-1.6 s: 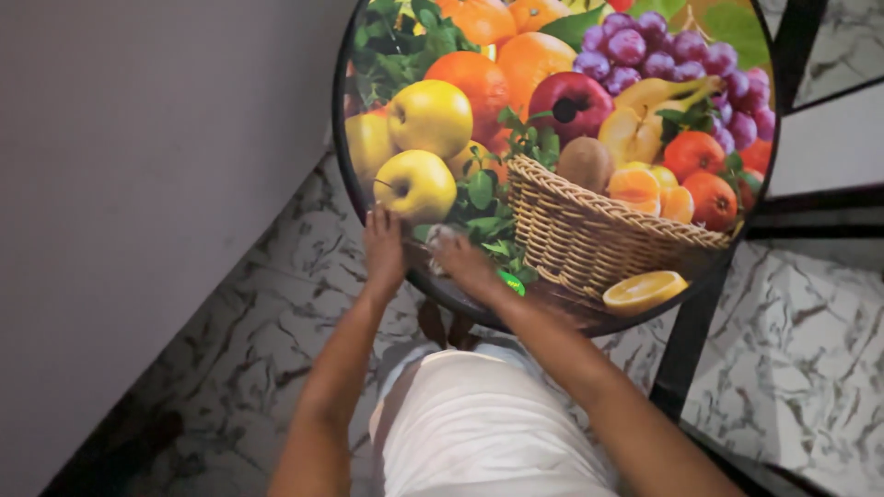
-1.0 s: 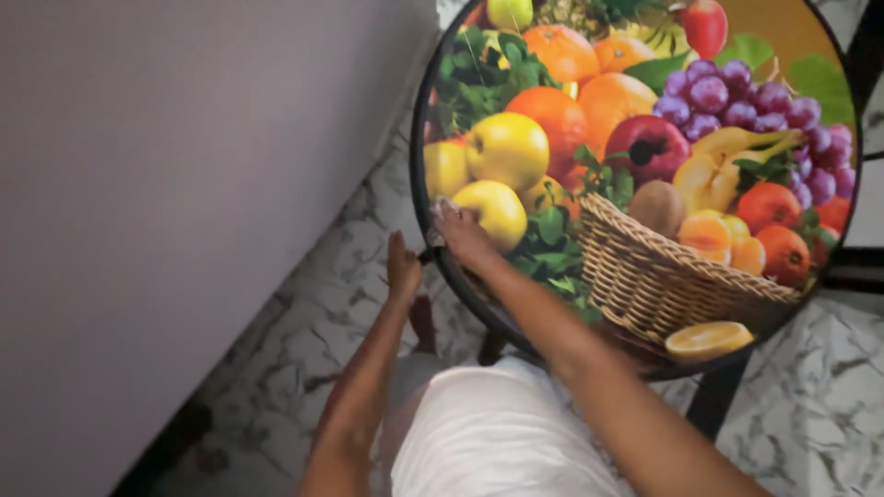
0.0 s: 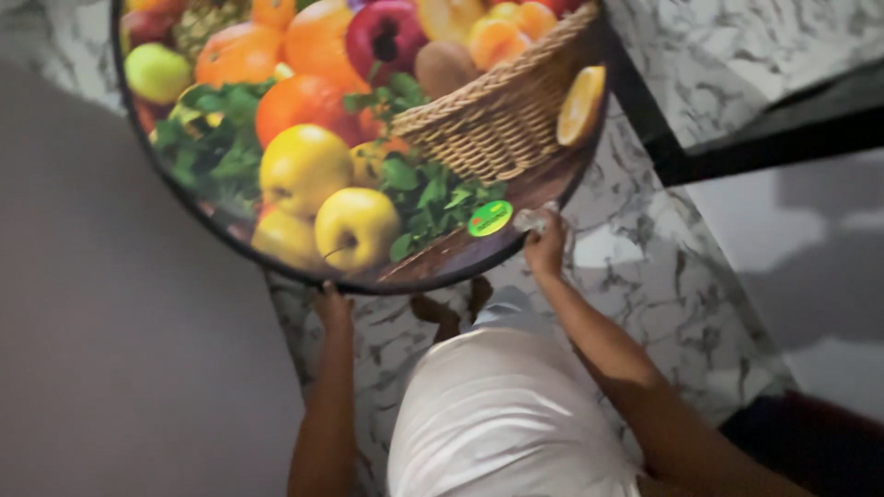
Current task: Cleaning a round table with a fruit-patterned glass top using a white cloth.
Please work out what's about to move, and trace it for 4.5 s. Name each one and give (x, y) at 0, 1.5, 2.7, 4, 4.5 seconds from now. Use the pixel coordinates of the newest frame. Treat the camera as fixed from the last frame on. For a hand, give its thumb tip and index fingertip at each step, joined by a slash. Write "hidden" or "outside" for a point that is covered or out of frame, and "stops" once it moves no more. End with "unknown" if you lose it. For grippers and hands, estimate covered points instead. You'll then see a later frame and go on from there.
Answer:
white cleaning cloth: (535, 220) outside (464, 34) (258, 214) (259, 229)
left hand: (331, 283)/(318, 277) (447, 110)/(431, 89) (436, 112)/(419, 91) (306, 272)/(271, 268) (306, 268)/(270, 266)
right hand: (534, 234)/(540, 212) outside (478, 26)/(465, 24) (283, 215)/(268, 217) (282, 228)/(265, 231)

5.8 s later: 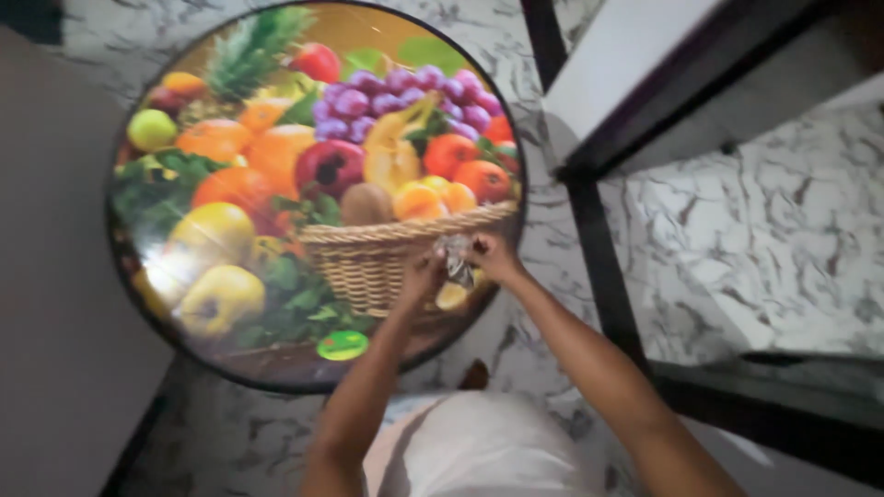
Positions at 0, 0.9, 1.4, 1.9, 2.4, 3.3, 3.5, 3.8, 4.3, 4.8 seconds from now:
white cleaning cloth: (457, 257) (547, 142) (505, 97) (459, 67) (469, 119) (433, 106) (443, 95) (420, 91) (412, 64) (342, 34)
left hand: (441, 253)/(446, 260) (508, 145)/(481, 122) (499, 101)/(493, 97) (442, 71)/(437, 59) (492, 140)/(490, 145) (472, 101)/(444, 120) (483, 94)/(462, 108) (458, 96)/(436, 108) (470, 78)/(456, 86) (447, 60)/(430, 67)
right hand: (459, 254)/(461, 249) (540, 117)/(530, 115) (520, 105)/(502, 82) (474, 31)/(466, 32) (509, 82)/(502, 86) (482, 103)/(446, 113) (496, 85)/(460, 100) (462, 89)/(431, 99) (441, 61)/(426, 67) (368, 33)/(360, 39)

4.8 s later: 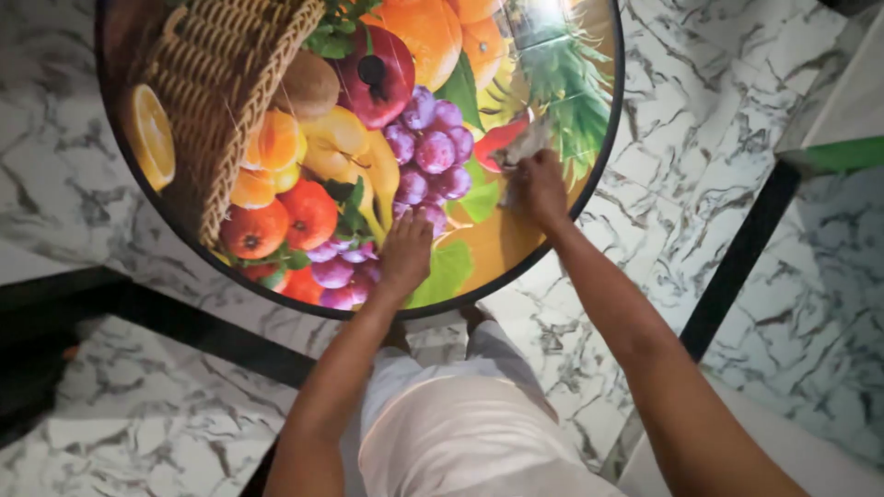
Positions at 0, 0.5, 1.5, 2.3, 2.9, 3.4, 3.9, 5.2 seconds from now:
white cleaning cloth: (524, 152) (542, 191) (378, 277) (350, 306) (358, 304) (548, 119) (569, 75) outside
left hand: (424, 247)/(429, 225) (412, 270)/(406, 245) (350, 293)/(330, 275) (306, 305)/(276, 294) (311, 311)/(280, 311) (418, 218)/(395, 193) (451, 168)/(428, 127) (438, 145)/(425, 123)
right hand: (511, 185)/(509, 170) (532, 207)/(541, 186) (403, 275)/(392, 267) (380, 319)/(356, 313) (385, 311)/(372, 306) (551, 146)/(546, 139) (565, 95)/(562, 85) outside

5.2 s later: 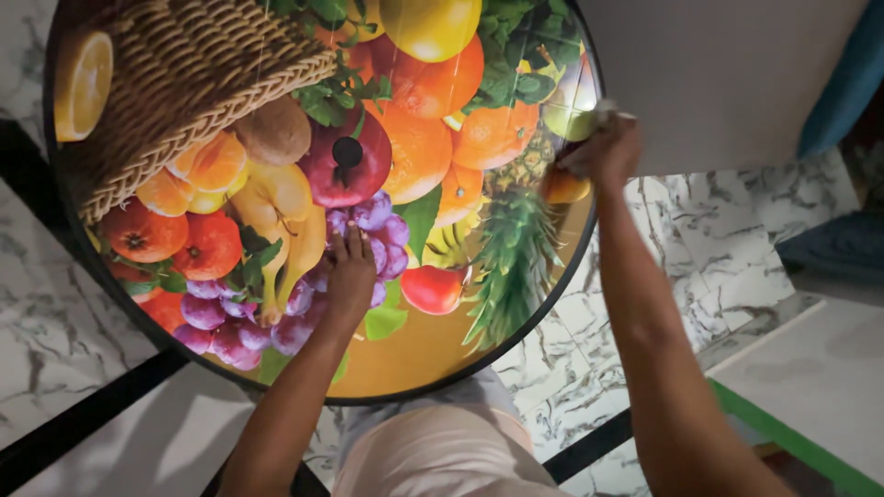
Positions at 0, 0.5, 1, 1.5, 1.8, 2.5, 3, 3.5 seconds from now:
white cleaning cloth: (590, 135) (523, 143) (526, 171) (536, 173) (636, 186) (578, 273) (584, 272) (591, 274)
left hand: (361, 259)/(360, 232) (357, 260)/(356, 231) (355, 261)/(355, 234) (357, 265)/(355, 235) (357, 269)/(354, 239) (254, 368)/(263, 371) (270, 378)/(274, 371) (275, 375)/(281, 370)
right hand: (586, 135)/(592, 119) (531, 168)/(527, 154) (543, 188)/(541, 175) (540, 200)/(537, 185) (626, 191)/(626, 196) (586, 245)/(575, 248) (590, 248)/(581, 255) (596, 252)/(585, 251)

